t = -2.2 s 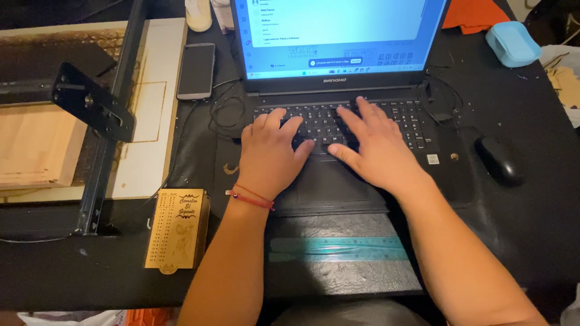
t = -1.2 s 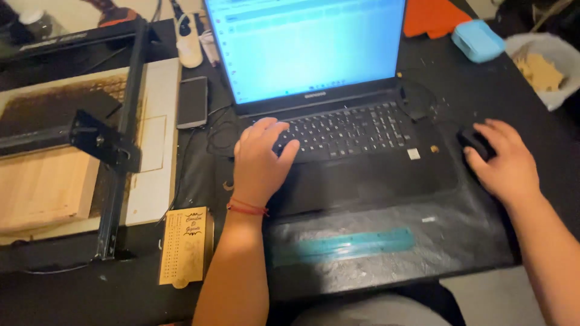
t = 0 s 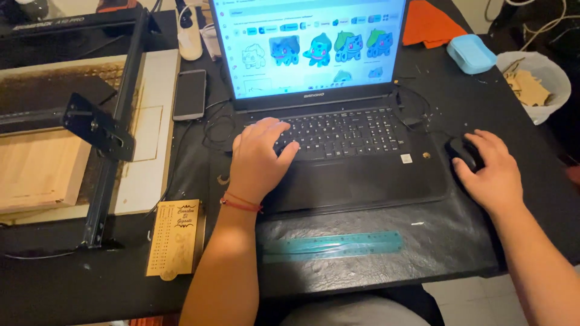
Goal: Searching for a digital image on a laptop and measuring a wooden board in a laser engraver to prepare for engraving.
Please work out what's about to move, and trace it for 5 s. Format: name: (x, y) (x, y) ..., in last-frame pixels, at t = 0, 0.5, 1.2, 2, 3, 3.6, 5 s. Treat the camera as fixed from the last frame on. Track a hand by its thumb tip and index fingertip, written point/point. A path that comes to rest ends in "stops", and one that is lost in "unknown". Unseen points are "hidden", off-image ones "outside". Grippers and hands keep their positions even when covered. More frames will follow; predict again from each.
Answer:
black wired computer mouse: (466, 155) (468, 154) (472, 154) (480, 153) stops

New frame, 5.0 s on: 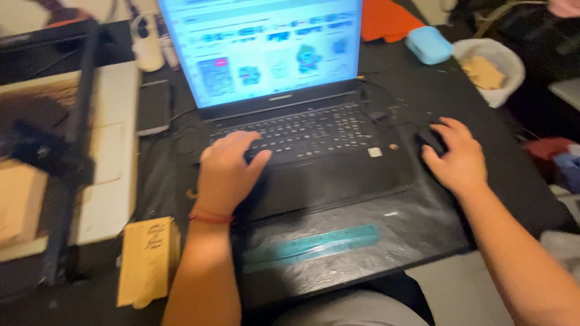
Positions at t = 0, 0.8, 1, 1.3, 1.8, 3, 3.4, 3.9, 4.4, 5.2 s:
left hand: (264, 153)/(257, 136) (269, 150)/(259, 135) (267, 150)/(259, 132) (268, 148)/(259, 132) (264, 144)/(258, 132) (243, 136)/(251, 138) (240, 135)/(248, 138) (240, 136)/(248, 140) (239, 136)/(248, 139) (244, 134)/(250, 133)

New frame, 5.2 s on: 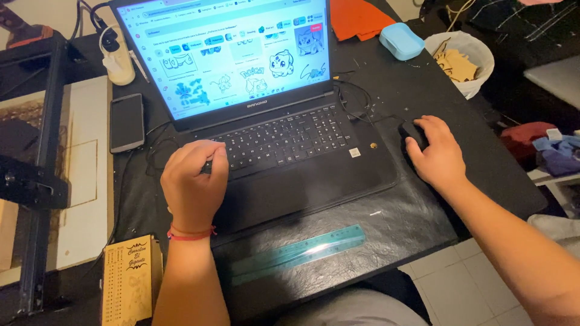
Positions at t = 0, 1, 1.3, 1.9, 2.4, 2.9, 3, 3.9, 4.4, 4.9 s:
left hand: (218, 146)/(224, 145) (219, 145)/(223, 144) (216, 148)/(224, 150) (218, 149)/(226, 155) (219, 148)/(227, 155) (221, 147)/(228, 156) (219, 148)/(227, 160) stops
right hand: (409, 138)/(417, 122) (409, 140)/(416, 117) (410, 143)/(414, 118) (407, 143)/(409, 124) (407, 144)/(413, 127) (407, 143)/(410, 126) (406, 143)/(410, 126) (407, 143)/(411, 124) (408, 145)/(410, 127) (404, 141)/(403, 127)

